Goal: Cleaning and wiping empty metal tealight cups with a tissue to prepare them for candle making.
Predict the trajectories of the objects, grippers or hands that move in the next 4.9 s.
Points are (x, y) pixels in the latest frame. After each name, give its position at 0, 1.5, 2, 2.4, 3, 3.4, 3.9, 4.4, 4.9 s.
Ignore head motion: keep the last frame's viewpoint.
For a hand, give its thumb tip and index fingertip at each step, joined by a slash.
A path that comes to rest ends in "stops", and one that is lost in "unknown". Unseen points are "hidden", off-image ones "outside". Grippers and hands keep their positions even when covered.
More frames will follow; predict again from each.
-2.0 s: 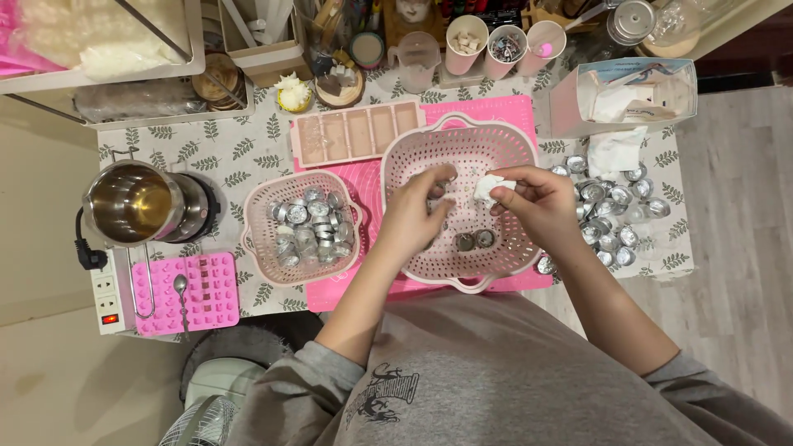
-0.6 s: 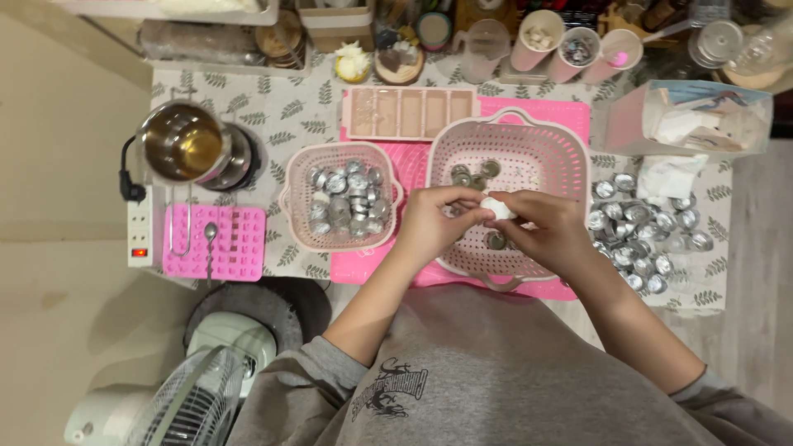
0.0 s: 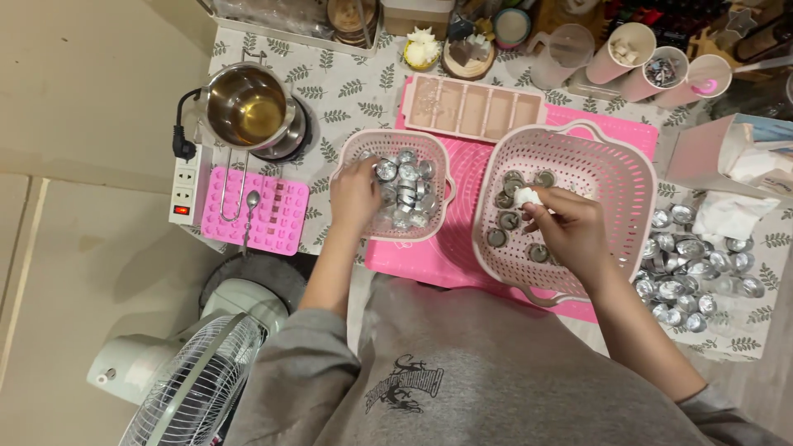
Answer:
crumpled white tissue: (527, 197) (502, 197) (506, 184) (537, 224) (615, 249) (631, 228) (613, 221) (599, 216) (587, 211)
metal tealight cup: hidden hidden (483, 171) (528, 197) (595, 222) (590, 227) (574, 219) (578, 218) (589, 209)
left hand: (371, 182)/(377, 160) (399, 177)/(392, 169) (471, 190)/(475, 171) (523, 239)/(552, 187) (612, 263)/(620, 217) (614, 257)/(606, 222) (601, 254)/(596, 219) (579, 223)/(594, 193) (600, 238)/(614, 185)
right hand: (529, 205)/(522, 191) (503, 206)/(496, 195) (511, 191)/(498, 177) (540, 233)/(534, 214) (625, 260)/(613, 236) (641, 245)/(646, 221) (621, 245)/(607, 210) (607, 231)/(602, 213) (601, 213)/(592, 213)

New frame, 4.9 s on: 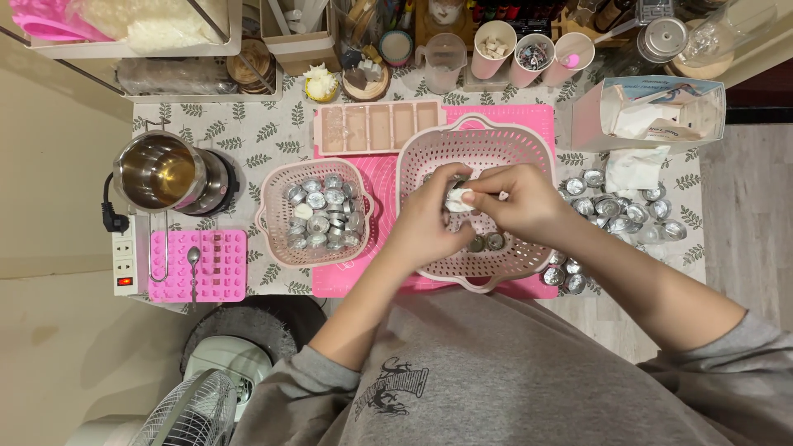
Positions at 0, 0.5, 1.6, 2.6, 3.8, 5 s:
crumpled white tissue: (458, 199) hidden (467, 210) (479, 207) (469, 202) (478, 188)
metal tealight cup: (454, 198) (454, 199) (461, 203) (438, 194) hidden (436, 186)
left hand: (471, 222)/(466, 172) (430, 166)/(461, 186) (440, 168)/(457, 183) (430, 187)/(445, 181) (458, 185)/(449, 180) (415, 158)/(439, 175)
right hand: (468, 199)/(465, 200) (469, 212)/(461, 201) (474, 210)/(466, 214) (490, 208)/(479, 209) (472, 201)/(475, 200) (488, 180)/(483, 186)

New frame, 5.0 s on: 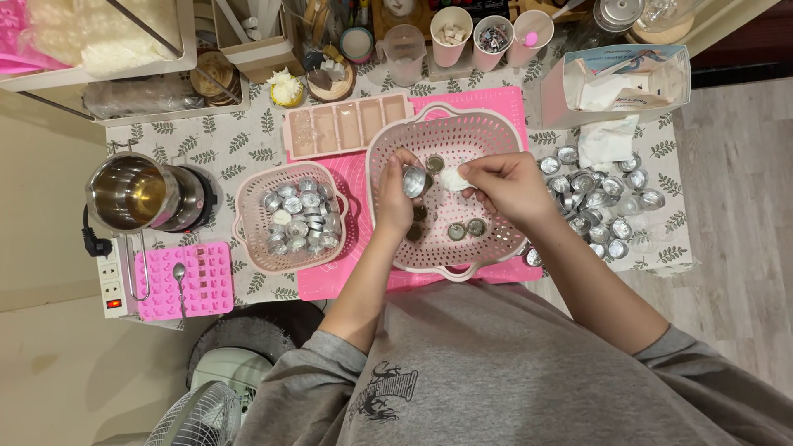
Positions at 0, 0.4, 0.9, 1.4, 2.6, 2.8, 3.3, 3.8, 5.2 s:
crumpled white tissue: (455, 178) (432, 186) (490, 172) (479, 178) (488, 167) (479, 177) (484, 171) (468, 178) (459, 212)
metal tealight cup: (414, 181) (422, 186) (416, 188) (423, 189) (473, 198) (470, 202) (513, 164) (497, 181) (485, 191)
left hand: (390, 155)/(417, 170) (412, 158)/(433, 175) (400, 159)/(431, 182) (399, 150)/(441, 187) (485, 224)/(454, 204) (482, 226)/(453, 206) (449, 192)/(441, 173) (467, 186)/(462, 169) (445, 208)/(472, 191)
right hand: (464, 170)/(460, 176) (445, 194)/(443, 176) (494, 184)/(496, 161) (485, 191)/(477, 166) (495, 190)/(506, 142) (482, 199)/(479, 161) (505, 166)/(495, 169) (490, 179)/(480, 175) (505, 174)/(486, 162)

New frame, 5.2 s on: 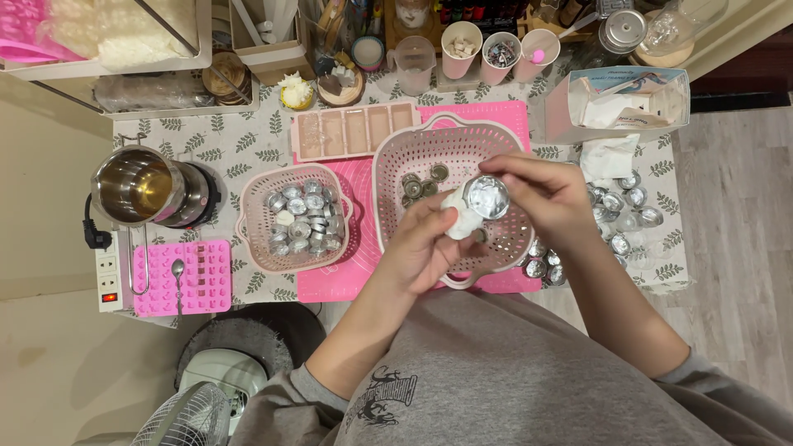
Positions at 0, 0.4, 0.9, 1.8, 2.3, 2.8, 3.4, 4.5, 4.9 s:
crumpled white tissue: (460, 216) (457, 201) (454, 208) (454, 202) (453, 244) (451, 237) (485, 201) (594, 216) (620, 226)
metal tealight cup: (486, 197) (480, 179) (469, 188) (477, 187) (484, 238) (478, 239) (538, 213) hidden hidden
left hand: (446, 211)/(472, 196) (443, 210)/(458, 191) (440, 208)/(461, 202) (447, 198)/(462, 193) (457, 227)/(458, 241) (455, 228)/(460, 239) (486, 200)/(486, 200) (576, 215)/(575, 212) (595, 223)/(594, 220)
right hand: (506, 181)/(488, 169) (506, 177)/(494, 196) (497, 191)/(492, 220) (505, 179)/(481, 196) (496, 218)/(491, 231) (498, 231)/(493, 246) (542, 224)/(541, 226) (652, 239)/(646, 232) (616, 232)/(621, 215)

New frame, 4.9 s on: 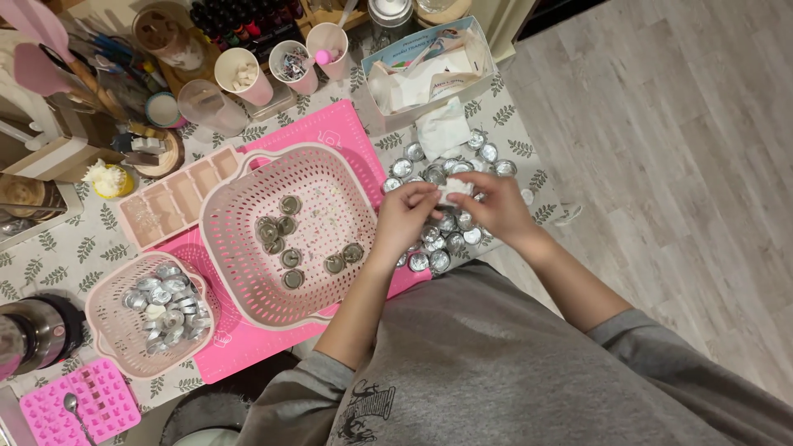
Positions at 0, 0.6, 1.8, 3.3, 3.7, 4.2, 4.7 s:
crumpled white tissue: (455, 191) (428, 128) (440, 116) stops
white tissue sheet: (421, 84) (421, 84) (413, 81) (411, 70) outside (374, 103) (297, 223)
left hand: (436, 195)/(438, 191) (384, 198)/(386, 187) (358, 194)/(360, 185) (359, 203)/(363, 197) (366, 193)/(367, 181) (357, 169)/(343, 153) (221, 234)/(239, 204)
right hand: (451, 199)/(451, 180) (441, 127)/(438, 128) (421, 85)/(421, 63) (434, 56)/(439, 53) outside (423, 64)/(408, 67) (335, 153)/(309, 167)

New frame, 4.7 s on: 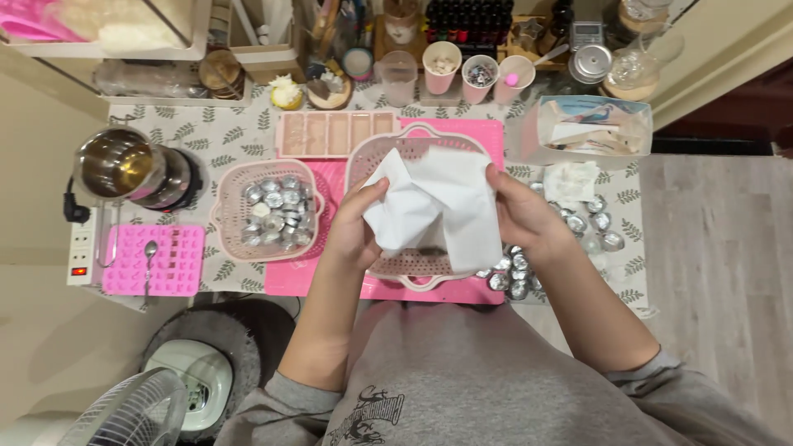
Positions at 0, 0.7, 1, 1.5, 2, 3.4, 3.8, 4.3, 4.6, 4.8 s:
white tissue sheet: (436, 204) (411, 171) (424, 167) (390, 193) (413, 196) (399, 227) (376, 229) (377, 212) (388, 219) (384, 219)
left hand: (382, 182)/(401, 168) (296, 174)/(298, 167) (410, 200)/(396, 193) (368, 183)/(367, 191) (389, 200)/(397, 190) (369, 197)/(376, 191) (325, 211)/(324, 199) (251, 207)/(248, 208) (272, 196)/(262, 203) (270, 194)/(259, 204)
right hand: (492, 167)/(457, 168) (464, 159)/(440, 150) (467, 157)/(442, 148) (483, 155)/(427, 163) (427, 178)/(421, 174) (392, 207)/(394, 204) (356, 209)/(356, 209) (365, 192)/(350, 192) (377, 197)/(374, 192) (374, 194)/(374, 195)

